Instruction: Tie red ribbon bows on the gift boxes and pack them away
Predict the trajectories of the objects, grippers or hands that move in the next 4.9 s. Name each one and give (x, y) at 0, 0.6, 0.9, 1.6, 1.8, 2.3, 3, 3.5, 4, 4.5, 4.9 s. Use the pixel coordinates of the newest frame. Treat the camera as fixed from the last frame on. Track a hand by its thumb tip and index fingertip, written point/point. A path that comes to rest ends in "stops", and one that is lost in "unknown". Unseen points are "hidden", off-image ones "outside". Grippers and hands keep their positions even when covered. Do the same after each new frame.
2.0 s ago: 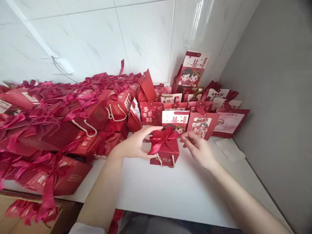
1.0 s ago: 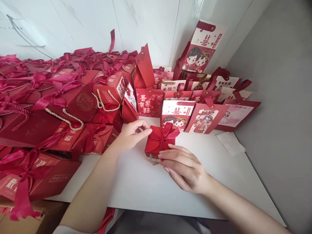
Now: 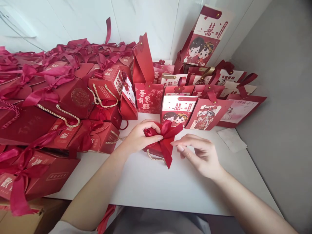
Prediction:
small red gift box with ribbon bow: (160, 142) (161, 142) (161, 142) (159, 141) (157, 143) (156, 148) (158, 150) (158, 152) (161, 144) (165, 143) (167, 144)
left hand: (163, 137)/(159, 135) (164, 135)/(160, 135) (163, 135)/(160, 135) (151, 128)/(150, 128) (152, 129)/(149, 130) (146, 135)/(151, 132) (148, 142)/(155, 136) (149, 142)/(154, 140) (156, 134)/(159, 134) (157, 127)/(159, 136) (158, 129)/(159, 133)
right hand: (179, 147)/(173, 147) (174, 149)/(172, 150) (174, 160)/(175, 160) (181, 132)/(178, 128) (183, 137)/(181, 143) (182, 136)/(178, 133) (172, 145)/(171, 140) (176, 145)/(176, 145) (182, 139)/(181, 135) (186, 135)/(184, 130) (189, 134)/(186, 129)

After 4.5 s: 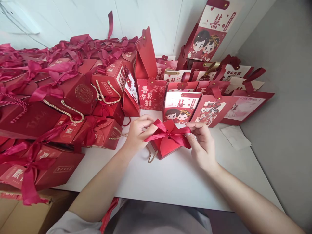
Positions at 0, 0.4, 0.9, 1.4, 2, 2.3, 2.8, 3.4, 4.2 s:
left hand: (159, 123)/(161, 132) (160, 124)/(161, 129) (161, 134)/(169, 131) (169, 138)/(170, 135) (167, 140)/(163, 138) (168, 140)/(164, 137) (159, 125)/(157, 123) (163, 127)/(152, 136) (162, 128)/(154, 135)
right hand: (188, 131)/(186, 126) (191, 130)/(188, 125) (188, 130)/(182, 128) (188, 131)/(182, 128) (187, 131)/(182, 129) (187, 131)/(182, 129) (187, 133)/(185, 131) (185, 131)/(182, 133) (167, 163)/(162, 152)

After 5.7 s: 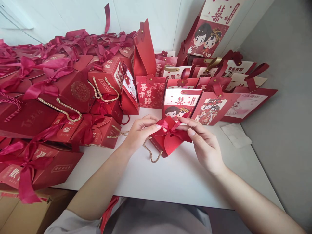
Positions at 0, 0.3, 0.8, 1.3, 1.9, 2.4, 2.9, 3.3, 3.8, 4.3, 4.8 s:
small red gift box with ribbon bow: (168, 136) (168, 137) (167, 136) (167, 137) (166, 136) (162, 139) (162, 140) (162, 140) (162, 140) (162, 140) (168, 138)
left hand: (162, 125)/(164, 130) (165, 131)/(169, 129) (166, 128)/(165, 127) (163, 124)/(167, 128) (158, 121)/(156, 120) (158, 119)/(154, 122) (162, 130)/(163, 131) (158, 132)/(160, 130) (162, 126)/(162, 127) (160, 121)/(160, 124) (158, 124)/(154, 126)
right hand: (189, 130)/(182, 120) (188, 130)/(182, 120) (186, 132)/(179, 121) (186, 132)/(179, 121) (182, 138)/(177, 123) (170, 167)/(163, 165) (185, 132)/(184, 130) (180, 134)/(182, 135) (182, 136)/(182, 137) (182, 135)/(182, 136) (189, 126)/(190, 127)

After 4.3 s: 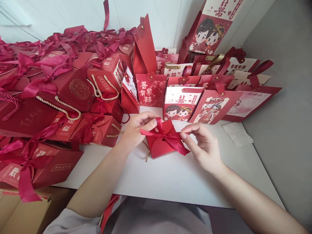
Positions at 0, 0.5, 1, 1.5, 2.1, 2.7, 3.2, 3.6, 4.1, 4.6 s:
small red gift box with ribbon bow: (162, 139) (168, 137) (172, 142) (181, 151) (177, 152) (176, 153) (175, 152) (171, 149) (170, 142) (170, 140)
left hand: (160, 120)/(160, 123) (159, 123)/(154, 125) (158, 136)/(163, 136) (164, 147)/(171, 147) (170, 148)/(166, 143) (166, 149)/(173, 147) (169, 135)/(170, 136) (165, 127)/(160, 131) (164, 133)/(164, 133) (163, 130)/(158, 133)
right hand: (183, 134)/(183, 135) (190, 125)/(191, 126) (192, 123)/(191, 122) (189, 123)/(188, 124) (184, 127)/(183, 128) (181, 127)/(181, 131) (182, 127)/(181, 131) (183, 130)/(182, 131) (188, 130)/(189, 127) (186, 133)/(186, 130)

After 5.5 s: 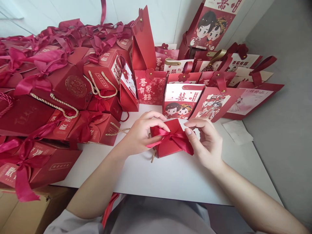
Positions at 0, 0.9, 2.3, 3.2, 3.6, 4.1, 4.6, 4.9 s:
small red gift box with ribbon bow: (170, 138) (164, 131) (166, 128) stops
left hand: (166, 136)/(169, 133) (161, 124)/(162, 122) (157, 123)/(162, 121) stops
right hand: (187, 130)/(185, 127) (253, 169)/(232, 160) (251, 166)/(232, 157) (218, 161)/(216, 168) (218, 160)/(216, 166) (216, 160)/(214, 166) (211, 154)/(207, 160) (214, 154)/(209, 160)

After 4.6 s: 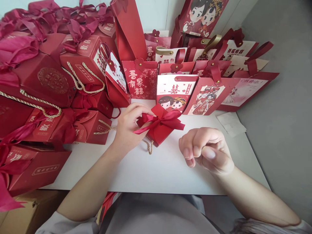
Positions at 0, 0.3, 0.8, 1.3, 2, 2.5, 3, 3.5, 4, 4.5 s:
right hand: (203, 151)/(198, 158) (205, 151)/(200, 158) (203, 150)/(203, 161) (197, 152)/(202, 166) (211, 159)/(215, 168) (207, 148)/(211, 162) (208, 147)/(211, 160) (205, 151)/(208, 160) (203, 156)/(208, 163) (201, 156)/(210, 156)

